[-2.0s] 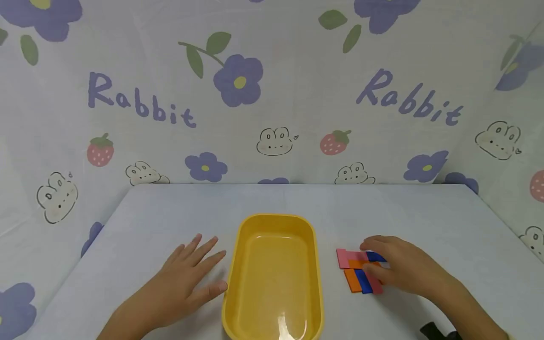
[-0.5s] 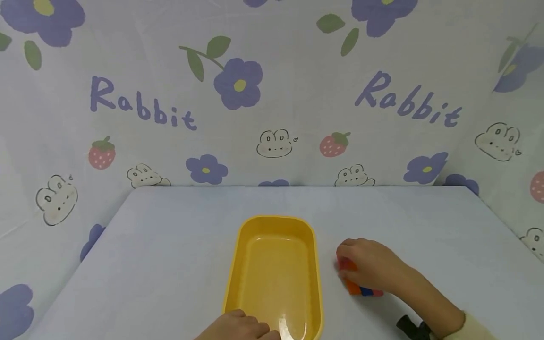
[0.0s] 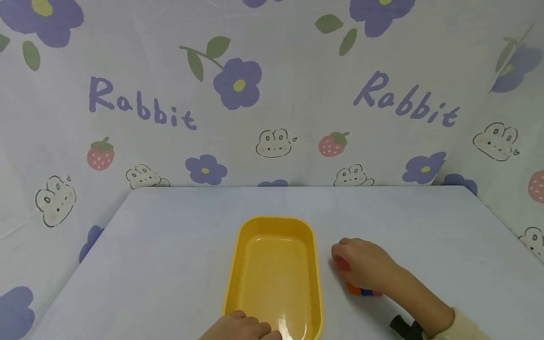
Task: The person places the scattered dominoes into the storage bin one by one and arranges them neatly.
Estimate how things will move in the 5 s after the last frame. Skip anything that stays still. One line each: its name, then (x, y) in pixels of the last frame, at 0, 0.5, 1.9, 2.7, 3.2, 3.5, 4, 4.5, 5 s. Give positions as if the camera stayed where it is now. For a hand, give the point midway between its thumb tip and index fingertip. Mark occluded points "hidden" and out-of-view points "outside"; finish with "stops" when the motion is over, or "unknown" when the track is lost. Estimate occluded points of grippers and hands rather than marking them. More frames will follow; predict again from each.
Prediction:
pink domino: (343, 263) (343, 262) (313, 246) (291, 252) (280, 254) (277, 255) (276, 259) stops
right hand: (337, 258) (334, 256) (310, 245) (292, 251) (282, 255) (278, 255) (279, 257) (278, 258) (282, 269)

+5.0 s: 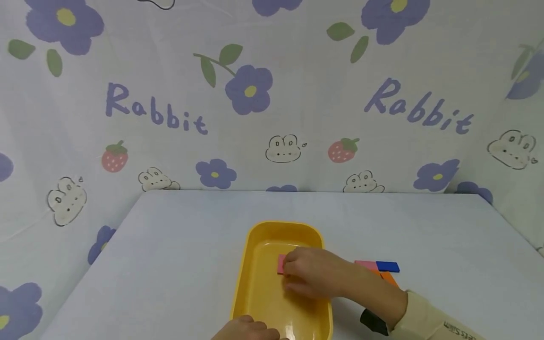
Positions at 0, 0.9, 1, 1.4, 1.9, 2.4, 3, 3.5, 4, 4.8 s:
pink domino: (282, 264) (267, 257) (266, 257) (262, 256) stops
pink domino: (366, 265) (366, 265) (366, 265) (366, 265) (366, 265) (366, 265) (366, 265) (355, 263) (350, 267) (353, 267)
right hand: (290, 274) (275, 270) (274, 270) (271, 269) (271, 268) (310, 235) (347, 252) (355, 264) (343, 262) (344, 263)

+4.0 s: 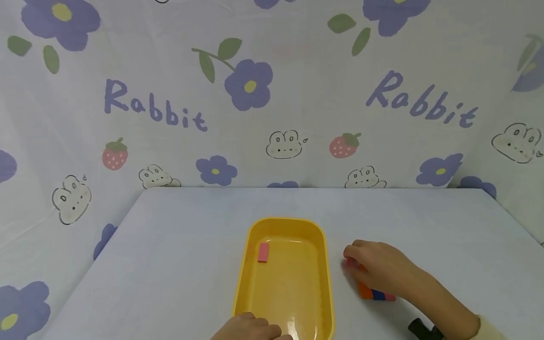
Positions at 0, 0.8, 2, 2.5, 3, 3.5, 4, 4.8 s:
pink domino: (352, 263) (355, 264) (356, 264) (355, 264) (352, 262) (350, 254) (343, 247) (332, 235)
right hand: (345, 258) (346, 259) (347, 260) (346, 260) (344, 259) (342, 251) (337, 244) (329, 235)

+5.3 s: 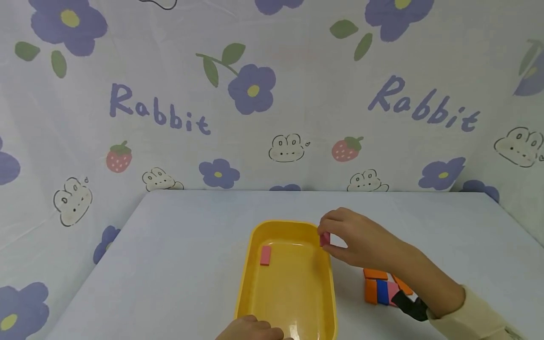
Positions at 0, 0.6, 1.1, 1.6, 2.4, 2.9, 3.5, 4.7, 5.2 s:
pink domino: (325, 239) (311, 243) (305, 247) (301, 251) (291, 255) (288, 255) (285, 256) (277, 254) (275, 253)
right hand: (323, 240) (311, 244) (304, 247) (300, 250) (292, 252) (289, 254) (285, 256) (278, 255) (276, 252)

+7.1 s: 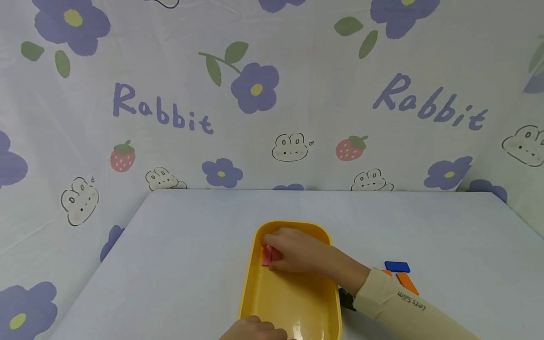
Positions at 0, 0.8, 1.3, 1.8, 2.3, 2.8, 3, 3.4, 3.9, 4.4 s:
right hand: (273, 251) (274, 249) (279, 245) (293, 248) (316, 248) (346, 259) (357, 265) (377, 278) (384, 286) (386, 291)

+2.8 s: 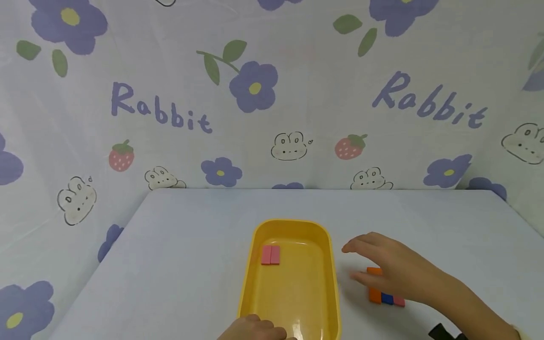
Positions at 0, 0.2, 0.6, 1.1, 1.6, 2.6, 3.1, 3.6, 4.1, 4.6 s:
pink domino: (399, 301) (399, 301) (399, 301) (399, 290) (399, 293) (400, 295) (401, 297) (401, 297) (399, 295) (395, 289)
right hand: (345, 257) (356, 263) (376, 276) (383, 284) (384, 289) (386, 290) (391, 293) (390, 292) (388, 291) (382, 283)

